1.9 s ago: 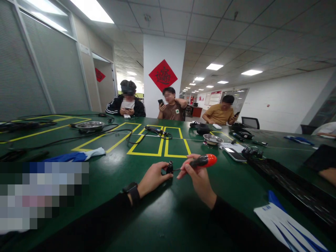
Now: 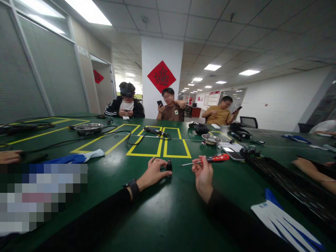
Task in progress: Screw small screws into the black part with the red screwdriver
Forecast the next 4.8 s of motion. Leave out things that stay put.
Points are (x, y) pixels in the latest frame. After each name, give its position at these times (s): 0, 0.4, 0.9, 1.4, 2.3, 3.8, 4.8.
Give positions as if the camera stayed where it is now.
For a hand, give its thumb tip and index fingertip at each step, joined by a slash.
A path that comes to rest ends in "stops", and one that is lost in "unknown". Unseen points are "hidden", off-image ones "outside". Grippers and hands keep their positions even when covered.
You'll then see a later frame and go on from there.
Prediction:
red and black screwdriver: (211, 160) (208, 161) (202, 159) (202, 159) (202, 158) (195, 163) (196, 162)
small black plastic part: (169, 167) (134, 140) hidden hidden (158, 155) (174, 177) (174, 177)
left hand: (171, 173)/(170, 165) (137, 144)/(136, 145) (123, 148)/(124, 149) (127, 145)/(127, 149) (161, 156)/(160, 152) (136, 147)/(132, 145) (136, 150)/(137, 147)
right hand: (204, 157)/(202, 158) (201, 159)/(199, 160) (196, 159)/(194, 161) (196, 159)/(194, 161) (193, 156)/(192, 156) (187, 161)/(187, 161) (192, 159)/(188, 158)

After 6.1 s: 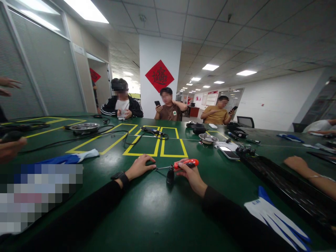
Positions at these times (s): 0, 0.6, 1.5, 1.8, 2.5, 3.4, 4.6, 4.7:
red and black screwdriver: (182, 165) (184, 163) (177, 177) stops
small screw: hidden hidden hidden hidden (165, 163) (170, 174) hidden hidden
left hand: (155, 166)/(154, 162) (159, 168)/(158, 166) (157, 157)/(156, 164) (163, 162)/(162, 167) (163, 163)/(164, 166) (167, 178)/(170, 161) (170, 180)/(170, 169) (170, 178)/(169, 168)
right hand: (180, 164)/(180, 163) (183, 161)/(184, 161) (177, 175)/(170, 172) (179, 169)/(173, 168) (170, 175)/(169, 163) (172, 175)/(171, 176) (178, 166)/(176, 169) (180, 168)/(174, 170)

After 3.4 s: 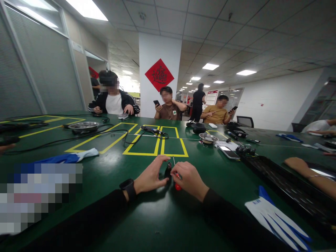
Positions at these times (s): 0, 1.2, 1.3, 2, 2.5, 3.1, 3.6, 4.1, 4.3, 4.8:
red and black screwdriver: (177, 178) (177, 178) (177, 178) (175, 178) (199, 166) (193, 167) (193, 163) (193, 162) (195, 162) (196, 161)
left hand: (168, 177)/(171, 160) (171, 180)/(171, 169) (171, 177)/(170, 167) (170, 176)/(171, 168) (171, 177)/(169, 172) stops
right hand: (173, 175)/(172, 175) (179, 165)/(177, 168) (181, 168)/(175, 169) (181, 171)/(176, 170) (190, 169)/(188, 165) (184, 171)/(181, 166) (183, 170)/(182, 163) (182, 169)/(180, 163) (183, 169)/(181, 162) (182, 168)/(182, 161)

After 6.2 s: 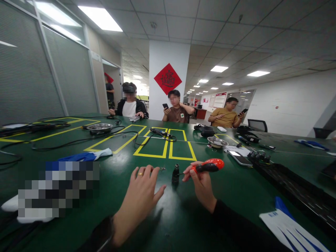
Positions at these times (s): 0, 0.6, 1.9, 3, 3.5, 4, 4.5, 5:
red and black screwdriver: (205, 167) (205, 167) (202, 165) (199, 162) (202, 168) (199, 165) (202, 167) (219, 167)
left hand: (163, 184)/(161, 170) (181, 181)/(180, 160) (180, 178)/(182, 172) (179, 178)/(181, 173) (179, 178)/(182, 172) (179, 178)/(181, 172) (179, 177)/(178, 172) (178, 180)/(178, 163)
right hand: (192, 170)/(193, 165) (192, 170)/(193, 165) (191, 170)/(191, 166) (192, 169)/(192, 162) (189, 171)/(190, 168) (191, 171)/(191, 160) (190, 170)/(191, 168) (212, 163)/(208, 164)

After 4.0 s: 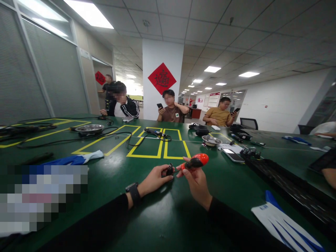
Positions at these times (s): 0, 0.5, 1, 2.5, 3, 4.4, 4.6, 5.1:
red and black screwdriver: (193, 163) (196, 166) (212, 165) (187, 166) (188, 166) (181, 176) (183, 174) (179, 175)
left hand: (174, 177)/(176, 171) (174, 176)/(172, 172) (172, 179)/(172, 162) (159, 166)/(157, 165) (159, 166)/(157, 165) (170, 175)/(171, 180) (168, 172)/(168, 176) (173, 181)/(172, 176)
right hand: (185, 170)/(185, 159) (184, 169)/(185, 167) (205, 161)/(202, 162) (186, 164)/(186, 164) (186, 164)/(187, 164) (175, 178)/(171, 178) (178, 171)/(175, 171) (175, 177)/(174, 177)

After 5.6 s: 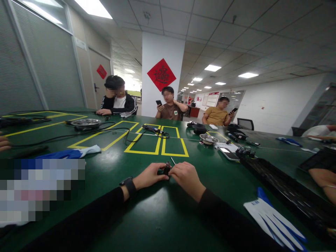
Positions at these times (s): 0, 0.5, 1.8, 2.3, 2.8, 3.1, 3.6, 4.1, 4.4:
red and black screwdriver: (177, 172) (180, 179) (195, 166) (193, 164) (187, 170) (190, 160) (190, 166) (194, 164) (193, 164)
left hand: (169, 178)/(172, 172) (171, 176)/(173, 168) (170, 172)/(171, 168) stops
right hand: (171, 173)/(171, 175) (180, 173)/(175, 173) (184, 169)/(183, 165) (182, 168)/(183, 163) (178, 173)/(180, 166) (185, 168)/(182, 157) (182, 170)/(180, 163) stops

